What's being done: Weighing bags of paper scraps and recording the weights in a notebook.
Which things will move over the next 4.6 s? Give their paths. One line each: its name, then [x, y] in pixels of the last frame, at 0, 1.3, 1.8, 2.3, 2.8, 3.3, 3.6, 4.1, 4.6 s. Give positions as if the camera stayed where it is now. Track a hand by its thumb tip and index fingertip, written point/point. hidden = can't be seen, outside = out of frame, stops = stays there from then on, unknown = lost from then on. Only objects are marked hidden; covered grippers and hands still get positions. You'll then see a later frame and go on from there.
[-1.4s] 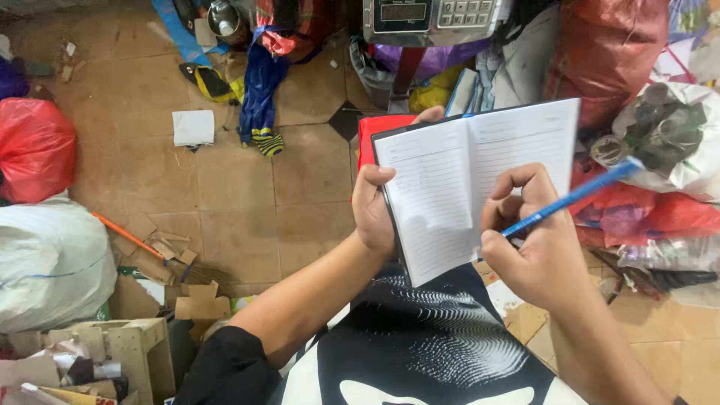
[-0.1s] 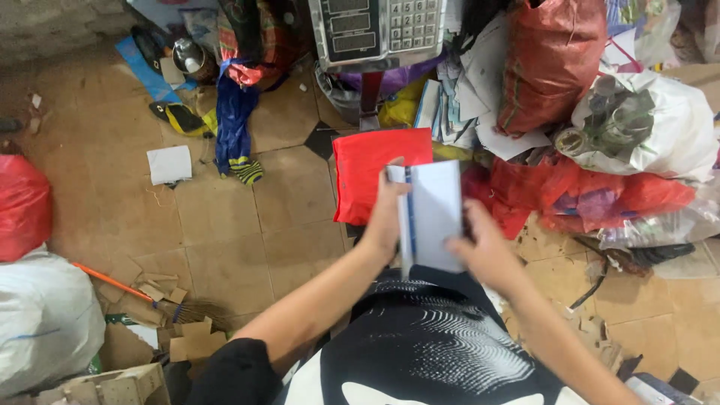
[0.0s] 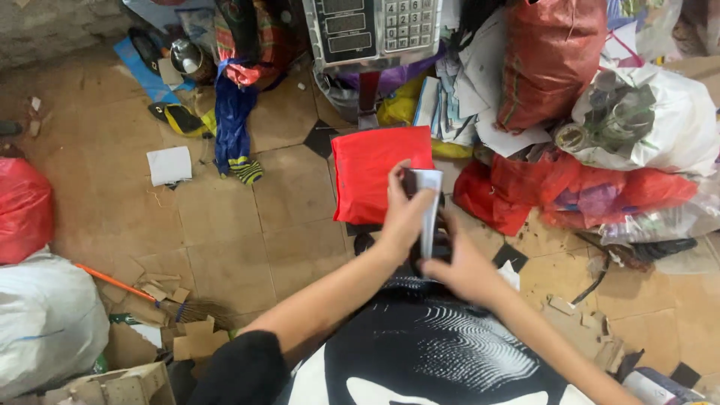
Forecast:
black-covered lined notebook: [425, 214] outside outside outside hidden hidden hidden hidden hidden
red fabric tote bag of papers: [374, 172] [374, 172] [374, 172] [374, 172] [374, 172] [403, 117] [394, 116] [410, 134] [475, 184]
left hand: [427, 190]/[407, 162] [666, 140]/[669, 105] [654, 124]/[644, 104] [662, 108]/[655, 75] [391, 234]/[385, 231] [338, 203]/[332, 202] [350, 188]/[330, 187] [340, 201]/[335, 206] [385, 234]/[376, 237]
right hand: [428, 257]/[445, 204] outside outside outside [489, 231]/[487, 228] [406, 173]/[423, 160] [399, 176]/[406, 169] [403, 181]/[407, 176] [456, 226]/[450, 224]

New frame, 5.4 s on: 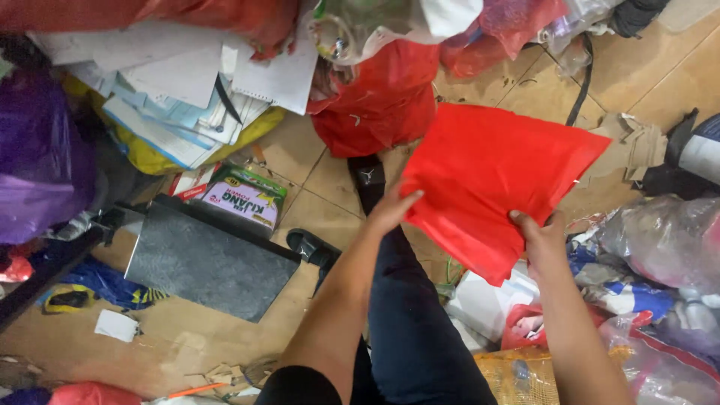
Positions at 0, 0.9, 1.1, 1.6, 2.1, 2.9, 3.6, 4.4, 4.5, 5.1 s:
red fabric tote bag of papers: [495, 180] [484, 47] stops
white sack of glass jars: [394, 23] [394, 23] outside outside hidden hidden hidden hidden hidden hidden
translucent red plastic bag of paper scraps: [382, 79] [382, 79] [382, 79] [382, 79] [382, 79] [392, 23] [383, 48] [356, 55] [363, 51] [395, 52]
left hand: [420, 192]/[407, 180] [393, 161]/[385, 154] [374, 137]/[366, 124] outside outside [320, 120]/[316, 136] [364, 112]/[364, 126] [311, 90]/[301, 99] [313, 94]/[295, 102] [364, 94]/[359, 80]
right hand: [511, 215]/[521, 197] [430, 62]/[434, 35] [422, 15]/outside outside unknown

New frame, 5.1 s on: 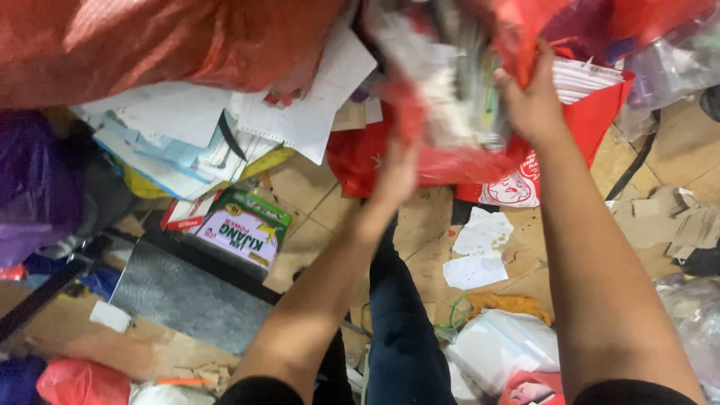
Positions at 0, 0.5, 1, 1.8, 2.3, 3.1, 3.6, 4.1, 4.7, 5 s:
translucent red plastic bag of paper scraps: [456, 79] [515, 82] [478, 70] [451, 159] outside outside [145, 363] outside outside outside
left hand: [412, 143]/[410, 123] [461, 99]/[422, 79] [364, 82]/[364, 74] [362, 193]/[370, 199] outside/[277, 404] outside outside/[163, 401] outside outside/[163, 396] outside/[168, 393]
right hand: [504, 76]/[543, 40] [545, 78]/[577, 62] [596, 48]/[590, 40] [515, 168]/[509, 184] [379, 402]/[376, 403] [179, 400]/[196, 402] [255, 269]/[274, 275] [192, 331]/[203, 317] [232, 392]/[191, 385] outside/[176, 401]

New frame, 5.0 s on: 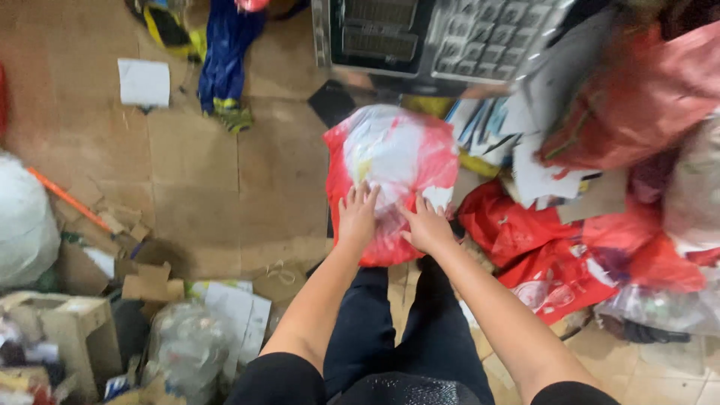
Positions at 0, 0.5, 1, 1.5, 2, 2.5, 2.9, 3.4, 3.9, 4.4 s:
black-covered lined notebook: hidden hidden hidden hidden hidden hidden hidden hidden outside [615, 120]
translucent red plastic bag of paper scraps: [390, 180] [389, 258] stops
left hand: [376, 220]/[375, 189] [329, 277]/[325, 251] [328, 281]/[323, 256] [323, 289]/[317, 267] [328, 284]/[322, 264] [331, 282]/[328, 265] [328, 281]/[323, 264] [403, 287]/[404, 269] [671, 233]/[683, 196] [608, 168]/[579, 109]
right hand: [408, 234]/[400, 198] [455, 179]/[474, 131] [452, 191]/[466, 123] [453, 207]/[452, 149] [430, 207]/[431, 161] [413, 208]/[411, 167] [444, 224]/[458, 191] [560, 168]/[569, 147] outside [601, 180]/[593, 183]

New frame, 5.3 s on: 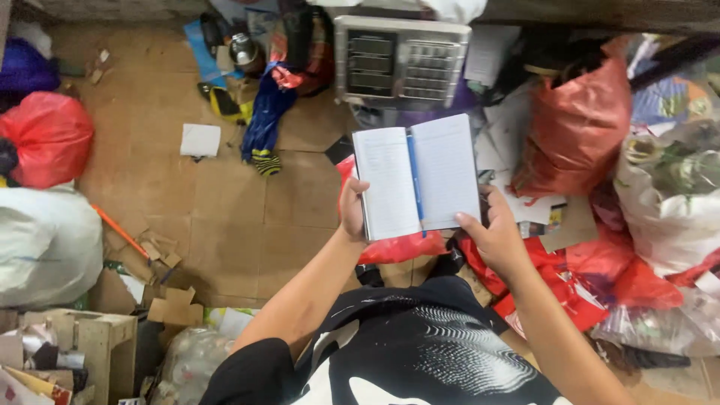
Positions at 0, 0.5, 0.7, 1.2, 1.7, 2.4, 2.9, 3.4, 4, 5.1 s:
black-covered lined notebook: [416, 178] [380, 179] [384, 185] [420, 216] [489, 262] [467, 179] [454, 174] stops
blue pencil: [415, 180] [379, 181] [374, 184] [423, 223] [547, 258] [487, 222] [457, 226] [451, 228] stops
left hand: [364, 183]/[397, 164] [330, 184]/[365, 166] [339, 192]/[375, 175] [380, 219]/[412, 212] [451, 242]/[479, 253] [399, 192]/[436, 186] [379, 161]/[421, 155] [379, 156]/[420, 149] stops
right hand: [457, 213]/[465, 189] [420, 210]/[438, 184] [378, 219]/[393, 214] [417, 233]/[419, 235] [510, 230]/[518, 225] [441, 193]/[447, 183] [403, 189]/[410, 184] [401, 186]/[408, 183] stops

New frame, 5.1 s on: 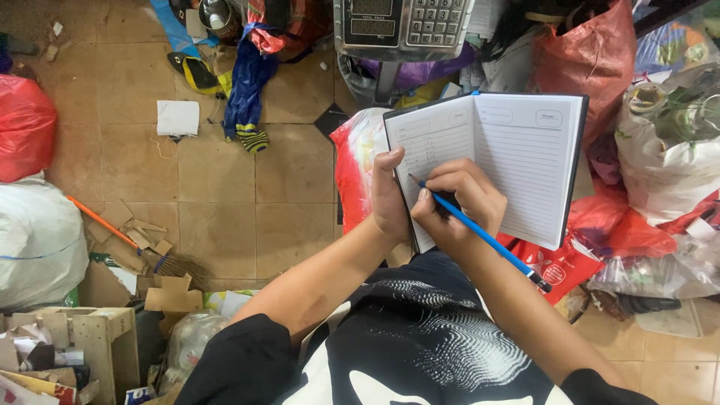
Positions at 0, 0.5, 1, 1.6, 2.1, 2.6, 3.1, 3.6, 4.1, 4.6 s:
black-covered lined notebook: [477, 169] [473, 169] [472, 167] [470, 169] [469, 162] [458, 163] [458, 162] [449, 161] stops
blue pencil: [481, 233] [480, 235] [481, 233] [479, 236] [476, 231] [489, 229] [473, 233] [459, 232] stops
left hand: [396, 151]/[435, 141] [392, 153]/[434, 142] [392, 152]/[434, 141] [391, 154]/[434, 142] [386, 153]/[428, 140] [384, 157]/[427, 142] [379, 157]/[426, 140] [370, 157]/[417, 140] stops
right hand: [425, 188]/[433, 185] [425, 190]/[432, 190] [426, 186]/[434, 186] [428, 189]/[435, 189] [424, 188]/[433, 187] [439, 188]/[449, 187] [423, 192]/[438, 194] [412, 193]/[427, 196] stops

